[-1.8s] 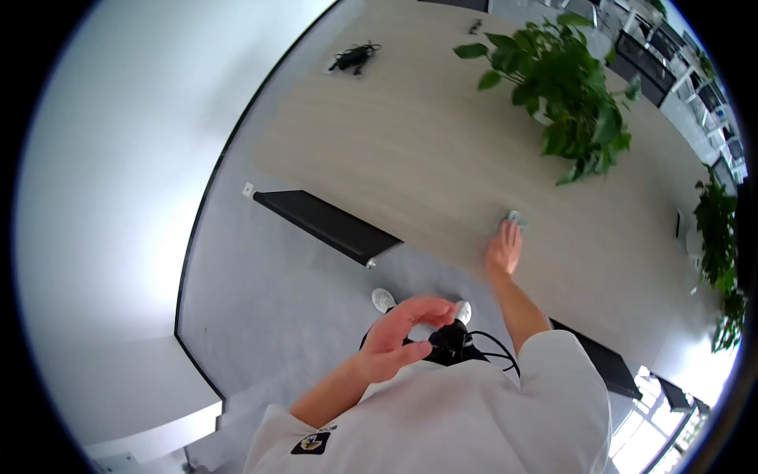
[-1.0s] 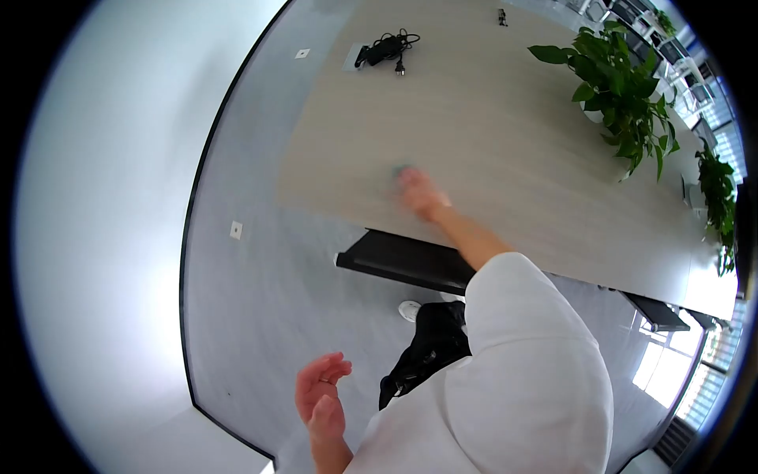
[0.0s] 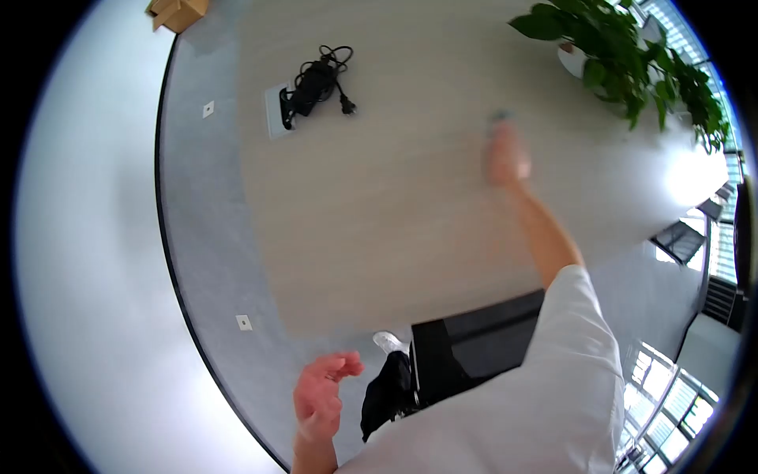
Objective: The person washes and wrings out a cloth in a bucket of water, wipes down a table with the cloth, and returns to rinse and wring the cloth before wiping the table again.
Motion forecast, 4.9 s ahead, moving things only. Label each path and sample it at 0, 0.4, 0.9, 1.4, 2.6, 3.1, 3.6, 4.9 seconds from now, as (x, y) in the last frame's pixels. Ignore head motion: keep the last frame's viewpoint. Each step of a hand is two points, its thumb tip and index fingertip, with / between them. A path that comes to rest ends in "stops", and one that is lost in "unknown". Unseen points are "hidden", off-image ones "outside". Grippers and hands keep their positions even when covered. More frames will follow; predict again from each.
grey cleaning cloth: (500, 121) (462, 63) (267, 248) (301, 278) hidden hidden hidden outside
left hand: (332, 404)/(338, 362) (330, 358)/(334, 330) (202, 409)/(200, 380) (110, 362)/(113, 344) (93, 64)/(98, 61) (141, 66)/(143, 70) (170, 10)/(168, 13) outside
right hand: (496, 145)/(498, 131) (459, 78)/(459, 64) (281, 268)/(266, 258) (300, 295)/(301, 277) (196, 94)/(200, 97) (223, 12)/(229, 11) outside outside

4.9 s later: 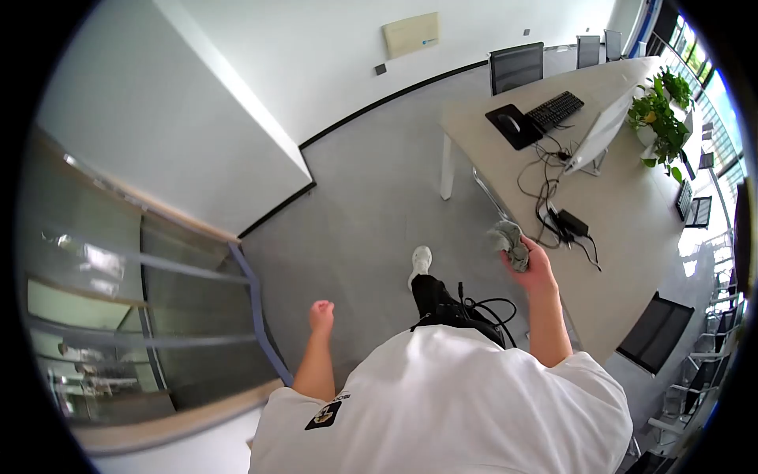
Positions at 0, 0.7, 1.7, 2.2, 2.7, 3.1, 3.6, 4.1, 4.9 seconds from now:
grey cleaning cloth: (510, 244) (442, 56) (510, 37) (515, 81) (512, 109) (513, 116) stops
left hand: (331, 304)/(327, 303) (310, 190)/(306, 192) (484, 23)/(484, 28) (512, 68)/(512, 72) (518, 109)/(516, 111) (514, 111)/(514, 111) (509, 120)/(506, 122) (514, 117)/(508, 121) (519, 115)/(518, 116)
right hand: (519, 234)/(509, 230) (450, 52)/(443, 49) (516, 38)/(513, 37) (519, 83)/(518, 84) (516, 110)/(516, 115) (511, 117)/(515, 123) (506, 123)/(505, 125) (510, 119)/(508, 121) (520, 109)/(516, 111)

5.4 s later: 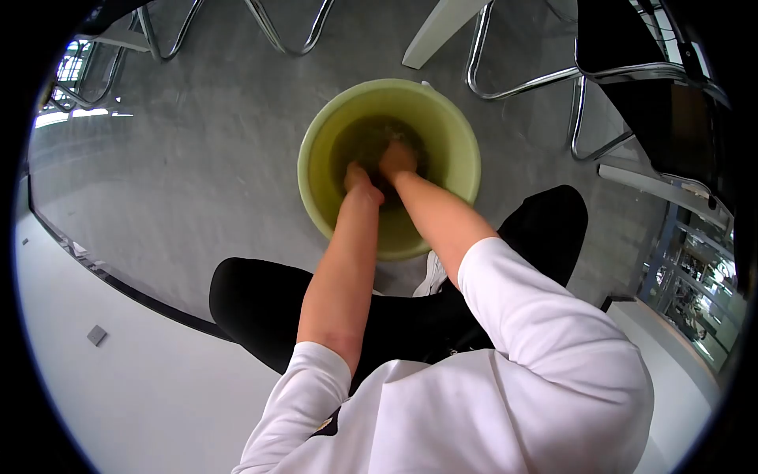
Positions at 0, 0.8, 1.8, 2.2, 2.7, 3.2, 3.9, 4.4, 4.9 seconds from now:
grey cleaning cloth: (381, 160) (374, 171) (379, 173) (381, 174) (361, 170) (375, 170) (363, 164) (372, 168) (380, 155)
left hand: (359, 157)/(369, 159) (358, 148)/(370, 144) (361, 141)/(377, 137) (357, 155)/(369, 157) (350, 138)/(374, 136) (355, 155)/(373, 163) (359, 144)/(377, 143) (347, 156)/(368, 163) (364, 140)/(382, 148)
right hand: (374, 159)/(378, 158) (371, 151)/(379, 160) (357, 149)/(361, 162) (387, 131)/(392, 134) (356, 149)/(357, 163) (389, 143)/(397, 136) (360, 148)/(364, 152) (377, 167)/(380, 157) (388, 133)/(379, 135)

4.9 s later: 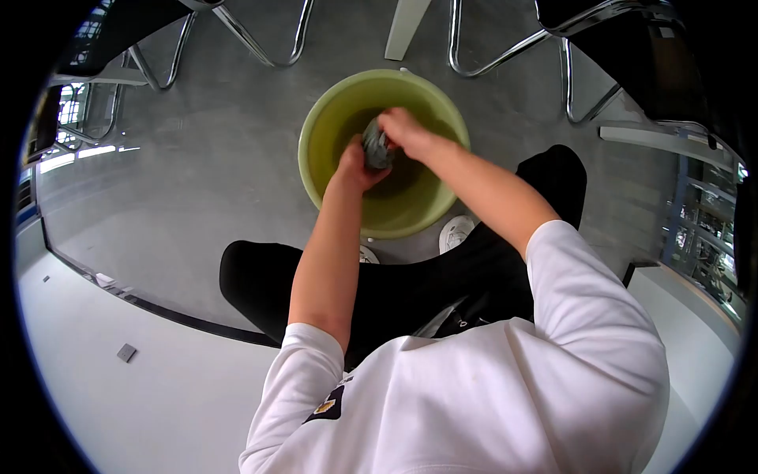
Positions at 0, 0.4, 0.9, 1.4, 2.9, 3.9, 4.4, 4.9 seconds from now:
grey cleaning cloth: (377, 143) (381, 154) (377, 121) (371, 145) hidden (324, 191) (492, 171) (662, 269)
left hand: (360, 132)/(378, 137) (367, 168)/(357, 158) (362, 134)/(367, 137) (363, 131)/(378, 131) (368, 165)/(364, 160) (359, 223)/(313, 187) (311, 213)/(322, 169) (170, 448)/(176, 438)
right hand: (379, 122)/(372, 125) (399, 140)/(394, 136) (397, 100)/(392, 102) (387, 147)/(380, 140) (380, 193)/(392, 184) (301, 136)/(296, 169) (487, 159)/(479, 151) (661, 315)/(661, 266)

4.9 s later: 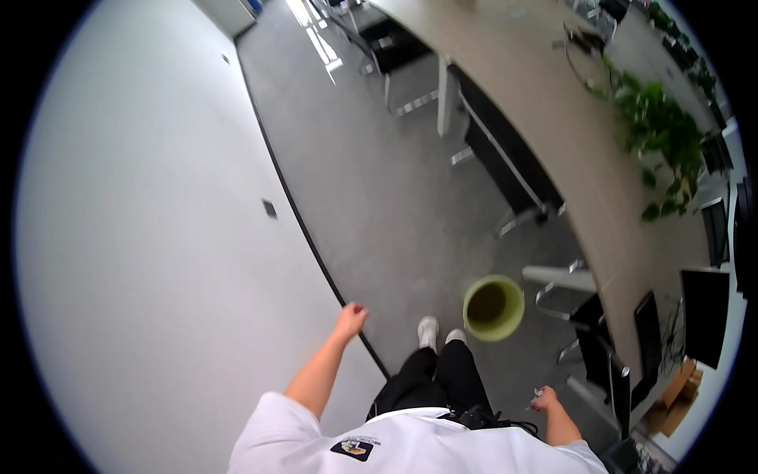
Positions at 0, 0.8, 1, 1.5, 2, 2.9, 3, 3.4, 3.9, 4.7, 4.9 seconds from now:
grey cleaning cloth: (537, 395) (322, 54) (276, 22) outside outside outside outside outside outside outside outside
left hand: (366, 311)/(361, 309) (293, 235)/(292, 242) (276, 204)/(277, 213) (225, 62)/(225, 67) (212, 12)/(214, 14) outside outside outside outside outside outside
right hand: (528, 406)/(537, 397) (323, 56)/(323, 51) (276, 26)/(273, 21) outside outside outside outside outside outside outside outside

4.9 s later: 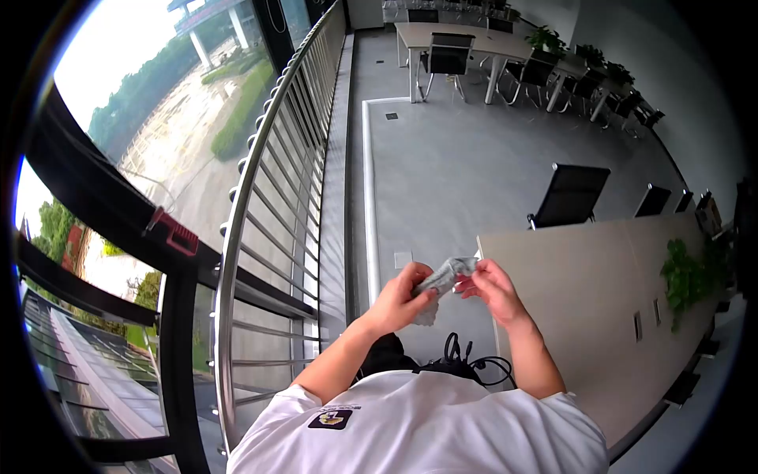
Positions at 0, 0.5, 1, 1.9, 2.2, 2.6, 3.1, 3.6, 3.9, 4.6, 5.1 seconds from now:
grey cleaning cloth: (442, 282) (410, 108) (401, 58) (379, 12) (371, 11) (366, 6) (377, 2) outside outside outside outside
left hand: (432, 292)/(430, 279) (404, 111)/(400, 109) (399, 56)/(394, 53) (372, 10)/(372, 7) (369, 9)/(371, 6) (366, 4)/(368, 2) (374, 0)/outside outside outside outside outside
right hand: (475, 273)/(469, 272) (415, 112)/(420, 113) (408, 58)/(411, 57) (389, 12)/(390, 9) (378, 12)/(377, 12) (370, 8)/(367, 6) (384, 2)/(385, 2) outside outside outside outside

